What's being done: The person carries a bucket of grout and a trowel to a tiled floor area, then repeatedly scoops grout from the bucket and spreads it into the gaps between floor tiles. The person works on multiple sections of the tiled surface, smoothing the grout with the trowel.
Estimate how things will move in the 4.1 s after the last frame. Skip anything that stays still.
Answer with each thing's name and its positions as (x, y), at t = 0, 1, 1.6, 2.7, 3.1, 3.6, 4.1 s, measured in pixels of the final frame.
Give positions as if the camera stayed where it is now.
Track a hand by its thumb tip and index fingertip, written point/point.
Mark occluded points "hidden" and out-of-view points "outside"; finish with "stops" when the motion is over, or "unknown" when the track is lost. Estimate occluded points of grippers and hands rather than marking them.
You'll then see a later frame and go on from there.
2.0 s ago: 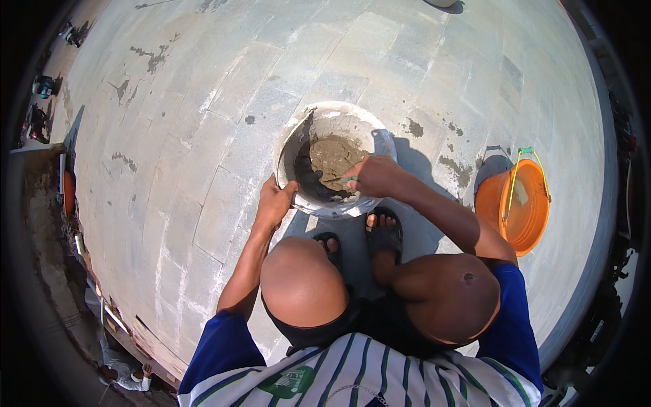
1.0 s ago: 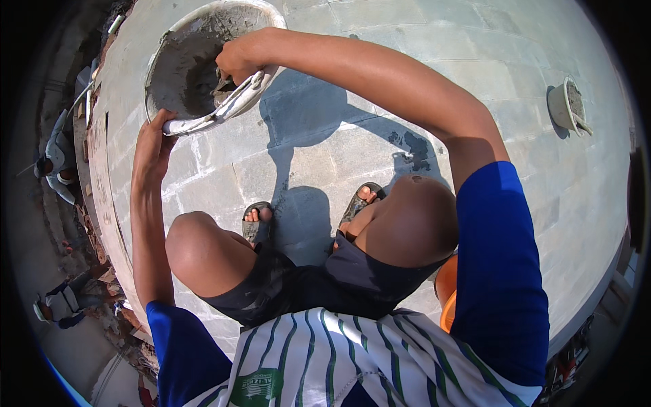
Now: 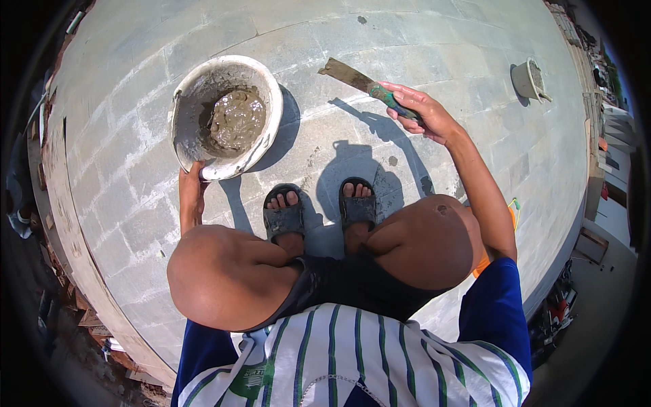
white grout bucket: (226, 118) (227, 119) (267, 109) (286, 103) (276, 101) (256, 101) (246, 103)
green-handled putty knife: (370, 89) (388, 120) (271, 129) (289, 121) (300, 110) (403, 114) (396, 95)
left hand: (200, 161)/(202, 158) (200, 163)/(193, 156) (232, 142)/(209, 112) (254, 125)/(230, 85) (243, 112)/(214, 97) (217, 118)/(200, 122) (205, 124)/(197, 131)
right hand: (397, 93)/(379, 86) (393, 131)/(391, 115) (279, 132)/(278, 125) (293, 117)/(282, 119) (323, 105)/(304, 105) (406, 125)/(406, 111) (395, 116)/(398, 101)

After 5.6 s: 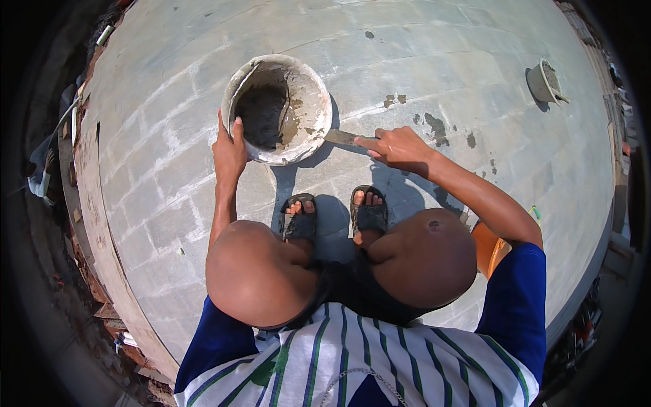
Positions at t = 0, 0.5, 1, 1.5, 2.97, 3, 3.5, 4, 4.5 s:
white grout bucket: (277, 110) (260, 112) (243, 102) (228, 98) (282, 97) (285, 98) (290, 121) (303, 128) (311, 125)
green-handled putty knife: (352, 140) (343, 121) (540, 227) hidden (498, 282) (498, 282) hidden hidden hidden
flat rectangular scraper: hidden hidden hidden hidden (544, 225) (547, 218) (319, 117) (302, 131) hidden
left hand: (239, 120)/(220, 113) (221, 129)/(213, 129) (204, 114)/(198, 122) (194, 112)/(187, 121) (242, 112)/(242, 114) (245, 113)/(244, 115) (254, 136)/(246, 132) (264, 141)/(259, 144) (271, 128)/(262, 123)
right hand: (374, 154)/(361, 142) (361, 118)/(346, 120) (530, 237)/(526, 230) (503, 245)/(503, 240) (540, 231)/(538, 229) (542, 223)/(540, 220) (343, 120)/(327, 106) (300, 152)/(297, 150) (303, 149)/(301, 146)

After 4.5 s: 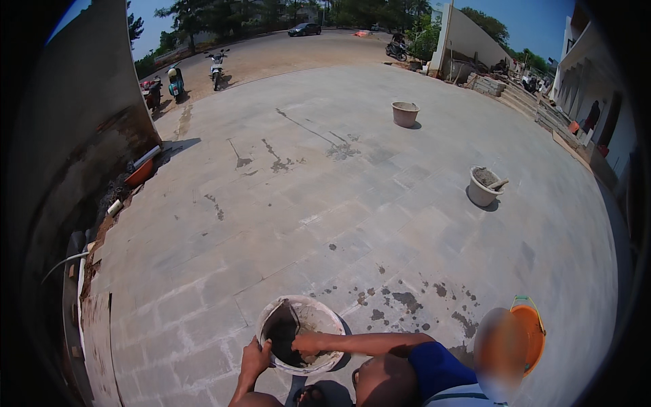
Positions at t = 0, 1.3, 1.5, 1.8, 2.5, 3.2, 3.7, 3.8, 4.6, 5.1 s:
white grout bucket: (300, 335) (306, 334) (304, 334) (303, 333) (302, 334) (301, 333) (301, 332) (297, 335) (235, 363) (228, 370)
flat rectangular scraper: hidden (306, 333) (293, 331) (302, 341) (308, 342) (314, 343) (317, 330) (328, 320) (365, 308) (361, 302)
left hand: (270, 341)/(262, 337) (277, 331)/(264, 325) (276, 332)/(264, 326) (275, 332)/(265, 330) (273, 331)/(265, 332) (271, 332)/(263, 335) (270, 329)/(262, 332) (263, 334)/(256, 339) (218, 387)/(226, 391) (212, 397)/(219, 397)
right hand: (300, 353)/(297, 351) (291, 331)/(295, 329) (289, 335)/(291, 331) (292, 341)/(292, 340) (303, 350)/(302, 348) (308, 348)/(303, 341) (313, 329)/(309, 329) (325, 316)/(318, 316) (375, 311)/(362, 304) (374, 303)/(362, 295)

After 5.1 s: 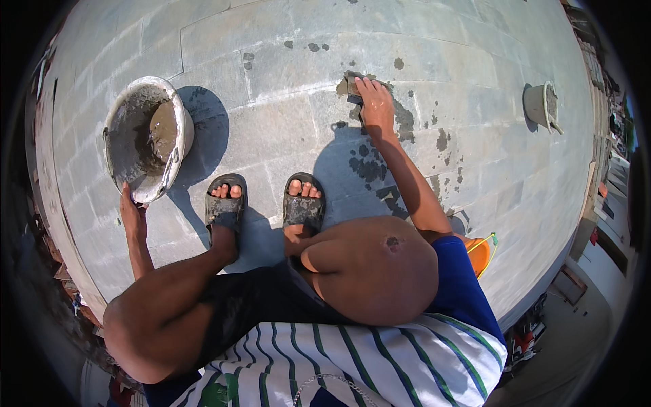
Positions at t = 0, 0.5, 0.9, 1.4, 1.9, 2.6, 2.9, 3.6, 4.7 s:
white grout bucket: (148, 139) (152, 133) (151, 134) (152, 135) (159, 127) (155, 131) (155, 130) (168, 124) (146, 136)
flat rectangular scraper: (354, 88) (361, 98) (336, 108) (357, 75) (319, 92) (379, 92) (317, 100) (319, 111) (360, 142)
left hand: (124, 186)/(133, 181) (124, 174)/(134, 170) (121, 175)/(133, 171) (122, 173)/(134, 169) (125, 169)/(137, 167) (123, 170)/(136, 169) (122, 169)/(135, 170) (122, 166)/(128, 161) (267, 127)/(267, 105)
right hand: (368, 98)/(360, 79) (371, 110)/(365, 88) (343, 121)/(336, 101) (357, 84)/(366, 76) (333, 99)/(319, 78) (387, 99)/(390, 85) (312, 108)/(322, 92) (319, 105)/(321, 100) (366, 136)/(368, 128)

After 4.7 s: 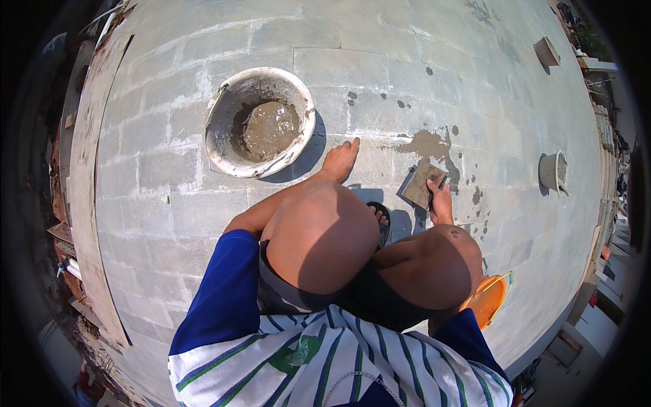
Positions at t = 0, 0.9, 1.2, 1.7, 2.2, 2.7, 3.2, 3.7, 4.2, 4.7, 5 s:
flat rectangular scraper: (422, 185) (417, 152) (414, 153) (437, 92) (278, 132) (263, 140) (268, 141) (264, 122) (274, 143) (274, 132) (295, 103)
left hand: (351, 157)/(355, 139) (159, 177)/(161, 173) (86, 192)/(94, 191) (208, 110)/(217, 100) (197, 117)/(196, 109) (222, 192)/(196, 186) (232, 210)/(205, 193) (233, 229)/(210, 211) (233, 221)/(211, 210) unknown
right hand: (429, 181)/(429, 176) (418, 148)/(418, 139) (413, 147)/(414, 139) (438, 85)/(436, 77) (283, 116)/(268, 112) (270, 141)/(270, 141) (273, 138)/(269, 136) (258, 122)/(251, 119) (283, 142)/(282, 142) (271, 131)/(268, 128) (289, 100)/(289, 100)

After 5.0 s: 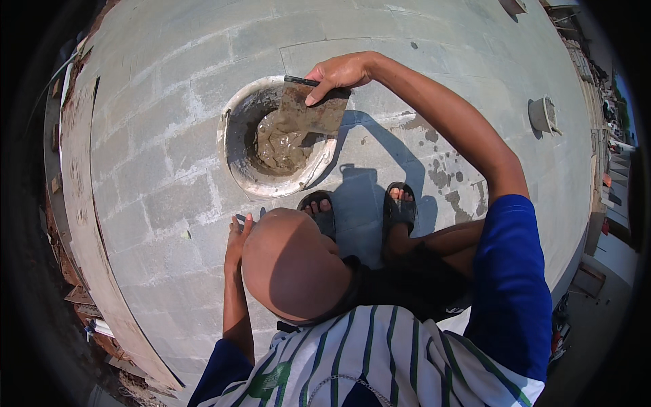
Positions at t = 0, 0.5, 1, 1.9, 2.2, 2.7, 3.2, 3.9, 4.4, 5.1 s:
white grout bucket: (279, 136) (277, 136) (272, 131) (239, 129) (235, 131) stops
flat rectangular scraper: (312, 108) (449, 142) (425, 182) (433, 197) (410, 174) (405, 127) (407, 123) (394, 129) (413, 110) (357, 127)
left hand: (250, 217)/(233, 219) (208, 158)/(220, 155) (191, 135)/(203, 142) (168, 148)/(184, 150) (166, 155)/(180, 154) (169, 157)/(184, 156) unknown
right hand: (308, 106)/(303, 105) (458, 138)/(448, 129) (435, 180)/(427, 172) (444, 198)/(440, 188) (419, 174)/(415, 166) (410, 137)/(408, 123) (415, 130)/(412, 118) (397, 139)/(395, 124) (417, 116)/(419, 111) (367, 140)/(360, 125)

